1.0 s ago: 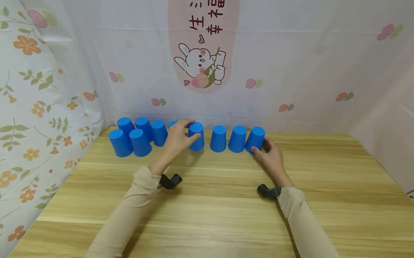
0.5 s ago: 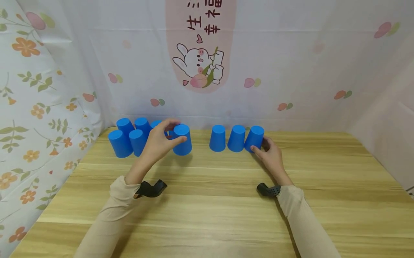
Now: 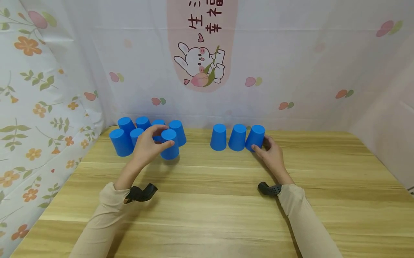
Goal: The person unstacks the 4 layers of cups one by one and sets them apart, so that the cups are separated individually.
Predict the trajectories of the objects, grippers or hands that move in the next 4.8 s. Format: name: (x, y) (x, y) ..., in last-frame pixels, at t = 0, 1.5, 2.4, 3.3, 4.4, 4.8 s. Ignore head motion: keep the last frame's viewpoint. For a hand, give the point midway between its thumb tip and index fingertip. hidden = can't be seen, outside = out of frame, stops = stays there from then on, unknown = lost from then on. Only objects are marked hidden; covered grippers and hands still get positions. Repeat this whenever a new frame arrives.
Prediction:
blue plastic cup: (169, 144) (161, 144) (165, 139) stops
blue plastic cup: (219, 137) (219, 137) (219, 137) (218, 136) (179, 143) (178, 144)
left hand: (171, 134) (160, 134) (208, 132) (221, 128) (181, 135) (178, 136)

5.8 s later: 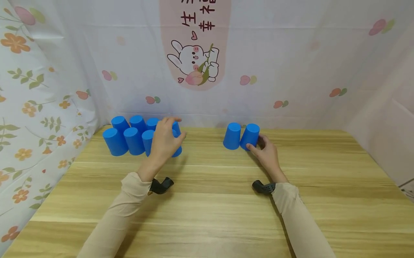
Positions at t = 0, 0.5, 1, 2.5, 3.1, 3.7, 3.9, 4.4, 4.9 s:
blue plastic cup: (232, 136) (232, 136) (233, 135) (155, 137) (128, 147) (125, 157) stops
left hand: (186, 127) (221, 130) (237, 128) (155, 126) (124, 138) (120, 149) (121, 148) (121, 146) (107, 151)

